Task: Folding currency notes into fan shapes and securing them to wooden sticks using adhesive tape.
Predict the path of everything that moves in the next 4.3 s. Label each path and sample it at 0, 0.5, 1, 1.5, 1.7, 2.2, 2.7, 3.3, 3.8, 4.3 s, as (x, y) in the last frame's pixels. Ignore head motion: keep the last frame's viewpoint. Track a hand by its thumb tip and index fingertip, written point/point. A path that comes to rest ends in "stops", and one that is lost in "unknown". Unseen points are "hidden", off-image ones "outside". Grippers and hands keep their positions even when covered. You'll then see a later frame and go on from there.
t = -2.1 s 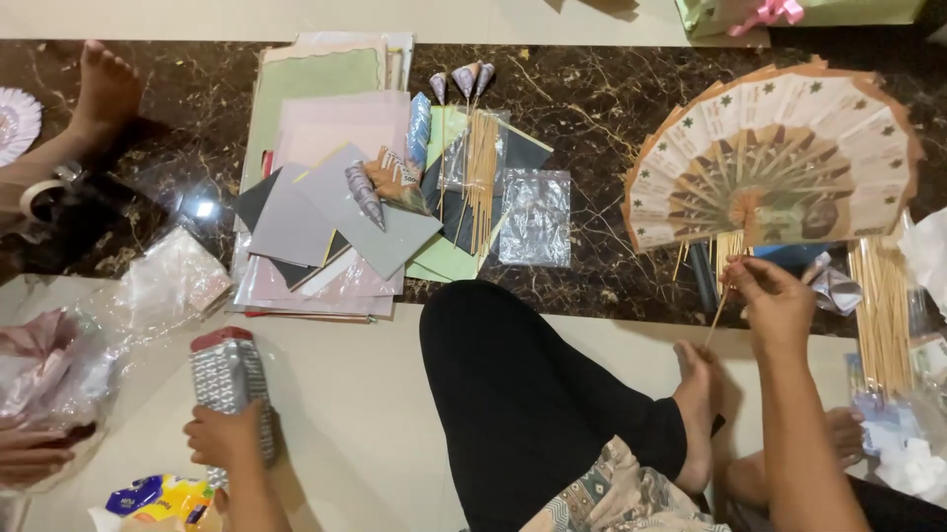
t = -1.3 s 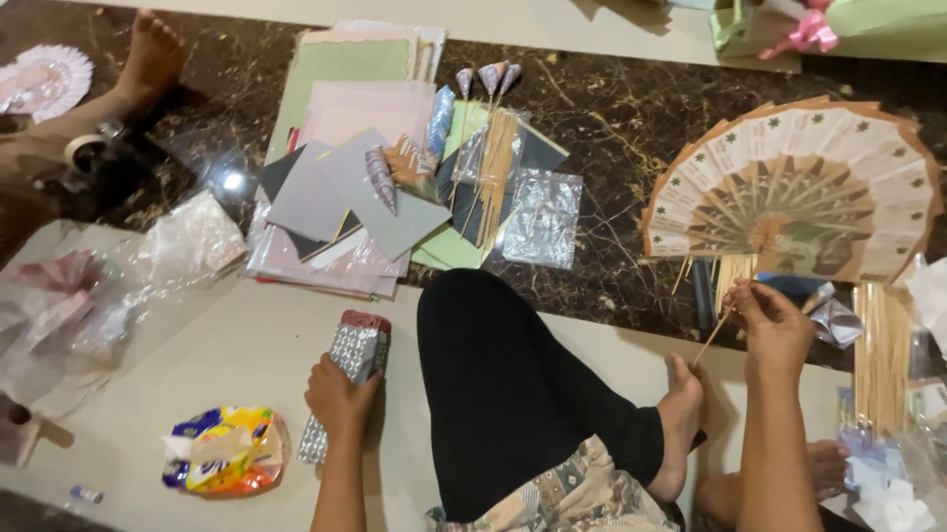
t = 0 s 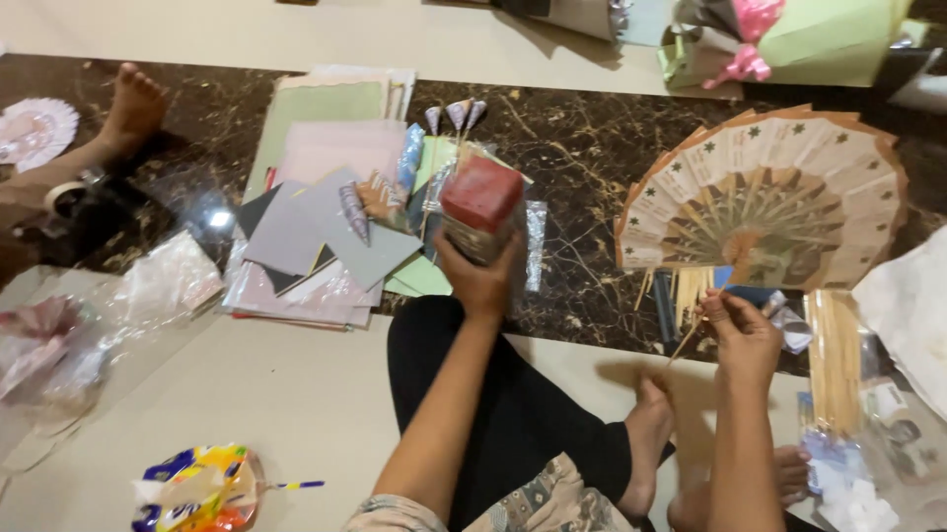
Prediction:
banknote fan on a wooden stick: (761, 199) (806, 211) (802, 224) (811, 224) (800, 230) (661, 262) (635, 268) stops
red foam block in grey patterned wrap: (481, 214) (566, 275) (584, 279) (597, 283) (556, 273) (543, 316) (531, 312) (535, 308) (535, 308) (548, 313)
left hand: (518, 239)/(454, 220) (594, 300)/(537, 274) (610, 299)/(557, 272) (605, 324)/(564, 254) (586, 308)/(540, 261) (488, 299)/(500, 288) (476, 297)/(493, 286) (480, 297)/(498, 287) (484, 306)/(496, 288) (495, 326)/(502, 296)
right hand: (713, 300)/(716, 294) (730, 301)/(735, 299) (705, 304)/(709, 299) (713, 304)/(714, 301) (706, 308)/(709, 306) (631, 336)/(636, 330) (585, 381)/(615, 292) (560, 358)/(589, 307) (566, 373)/(628, 276) (592, 340)/(624, 287)

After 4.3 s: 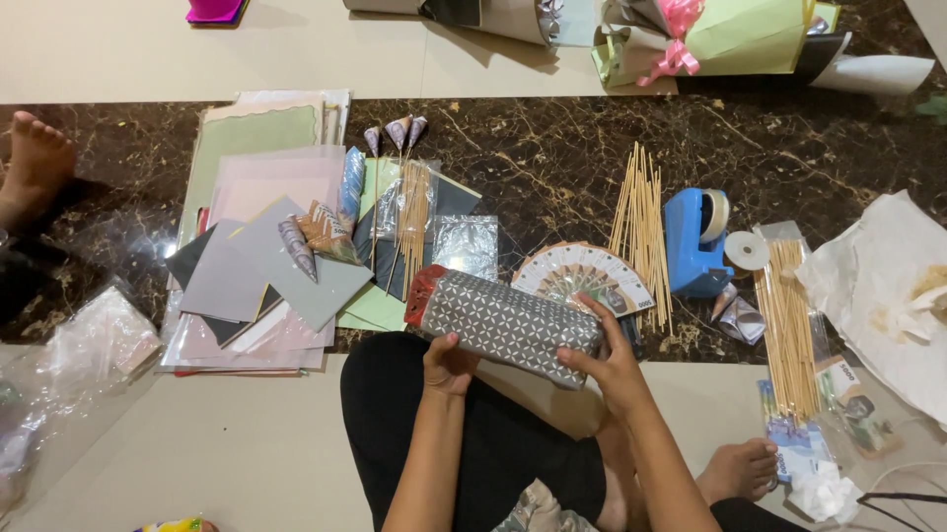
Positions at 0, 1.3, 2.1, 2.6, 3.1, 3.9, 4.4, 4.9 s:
banknote fan on a wooden stick: (583, 281) (694, 220) (796, 234) (819, 175) (729, 70) (618, 58) (625, 46) (632, 65)
red foam block in grey patterned wrap: (503, 325) (503, 258) (543, 248) (553, 242) (544, 246) (544, 252) (547, 252) (552, 253)
left hand: (454, 342)/(459, 309) (545, 281)/(486, 252) (563, 277)/(498, 238) (569, 276)/(535, 195) (572, 262)/(523, 230) (572, 263)/(520, 245) (582, 277)/(515, 226) (577, 282)/(529, 220)
right hand: (544, 355)/(573, 295) (658, 321)/(654, 318) (684, 312)/(685, 304) (682, 275)/(680, 275) (591, 187)/(588, 189) (558, 189)/(554, 194) (564, 184)/(564, 187) (568, 207)/(565, 208)

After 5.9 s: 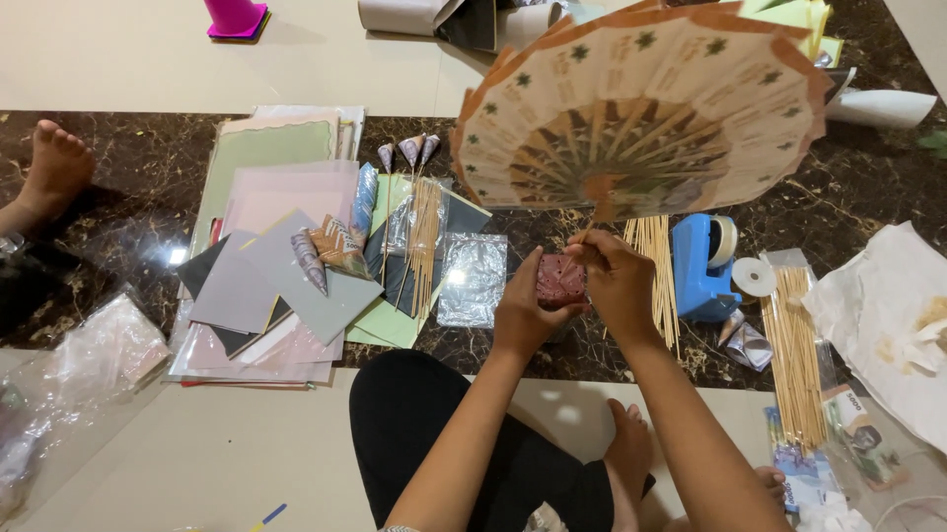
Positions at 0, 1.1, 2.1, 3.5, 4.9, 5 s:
banknote fan on a wooden stick: (639, 115) (609, 199) (601, 218) (592, 225) stops
left hand: (587, 310)/(540, 249) (578, 314)/(540, 253) (581, 315)/(548, 258) (584, 314)/(552, 265) (577, 322)/(526, 265) (577, 318)/(526, 266)
right hand: (569, 243)/(568, 244) (553, 274)/(565, 275) (562, 280)/(572, 283) (563, 281)/(579, 297) (610, 289)/(602, 279) (605, 285)/(591, 273)

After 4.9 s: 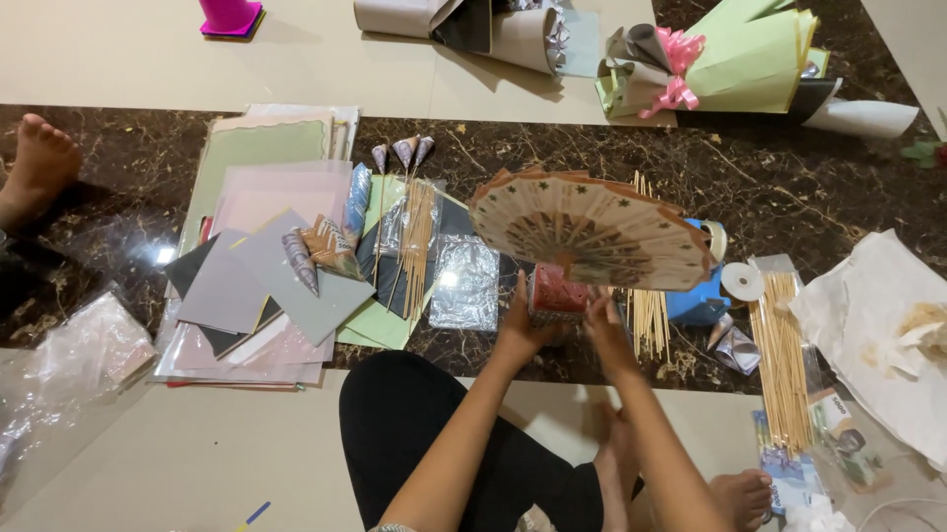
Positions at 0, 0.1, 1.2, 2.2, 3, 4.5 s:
banknote fan on a wooden stick: (592, 229) (594, 230) (592, 227) (595, 231) (590, 229) (710, 143)
left hand: (573, 323)/(522, 267) (572, 319)/(522, 268) (565, 323)/(524, 276) (519, 275)/(499, 261) (575, 305)/(556, 270) (566, 301)/(556, 260)
right hand: (606, 291)/(597, 282) (601, 287)/(586, 276) (631, 291)/(596, 283) (578, 291)/(594, 278) (566, 278)/(575, 279) (626, 225)/(628, 226)

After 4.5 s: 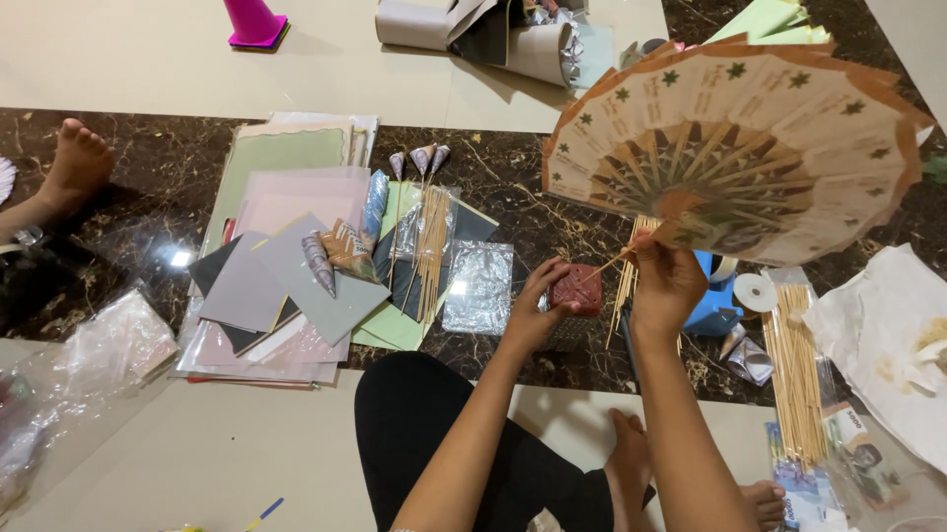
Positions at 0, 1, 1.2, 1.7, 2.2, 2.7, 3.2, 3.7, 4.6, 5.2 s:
banknote fan on a wooden stick: (728, 155) (701, 154) (704, 157) (693, 165) (680, 181) (666, 191) (671, 200) (655, 205) (650, 216) (638, 224)
right hand: (643, 234)/(644, 235) (595, 264)/(596, 267) (595, 263)/(596, 266) (589, 266)/(591, 272) (581, 275)/(583, 280) (577, 282)/(585, 287) (587, 275)/(595, 280) (579, 280)/(588, 290) (583, 282)/(591, 289) (577, 291)/(586, 292)

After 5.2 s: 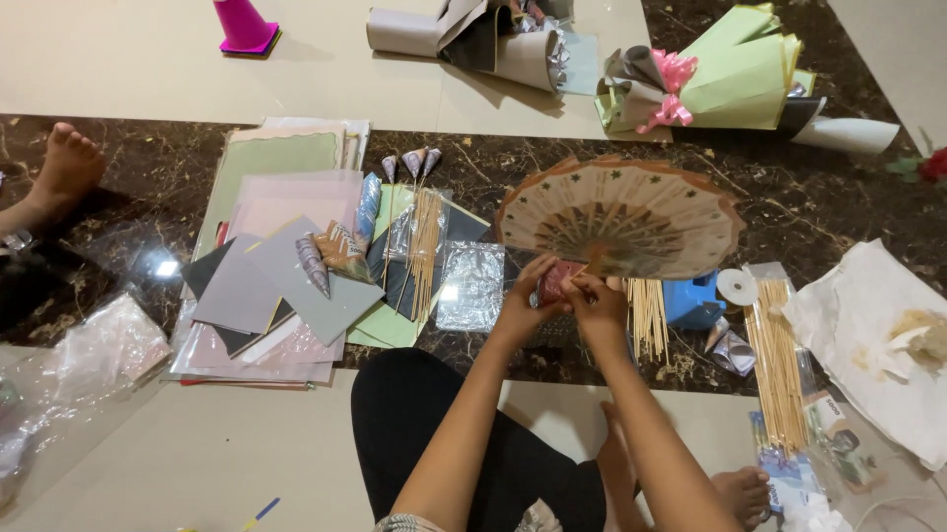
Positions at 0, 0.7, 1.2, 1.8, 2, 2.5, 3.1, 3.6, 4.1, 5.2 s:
banknote fan on a wooden stick: (617, 219) (617, 212) (579, 210) (594, 207) (615, 221) (601, 218) (609, 213) (605, 210) (603, 209) (517, 178)
red foam block in grey patterned wrap: (559, 294) (559, 284) (545, 284) (550, 288) (553, 296) (553, 296) (558, 293) (557, 295) (556, 291) (523, 279)
left hand: (574, 308)/(557, 257) (563, 310)/(521, 271) (549, 312)/(522, 273) (546, 307)/(523, 275) (551, 312)/(524, 276) (548, 309)/(521, 275) (537, 306)/(526, 280) (530, 305)/(524, 281) (557, 315)/(530, 262) (403, 262)/(394, 269)
right hand: (561, 284)/(570, 285) (615, 270)/(578, 266) (586, 251)/(562, 264) (550, 338)/(558, 300) (553, 338)/(556, 305) (558, 351)/(562, 334) (561, 347)/(574, 305) (579, 378)/(606, 344) (553, 336)/(588, 285) (524, 263)/(532, 276)

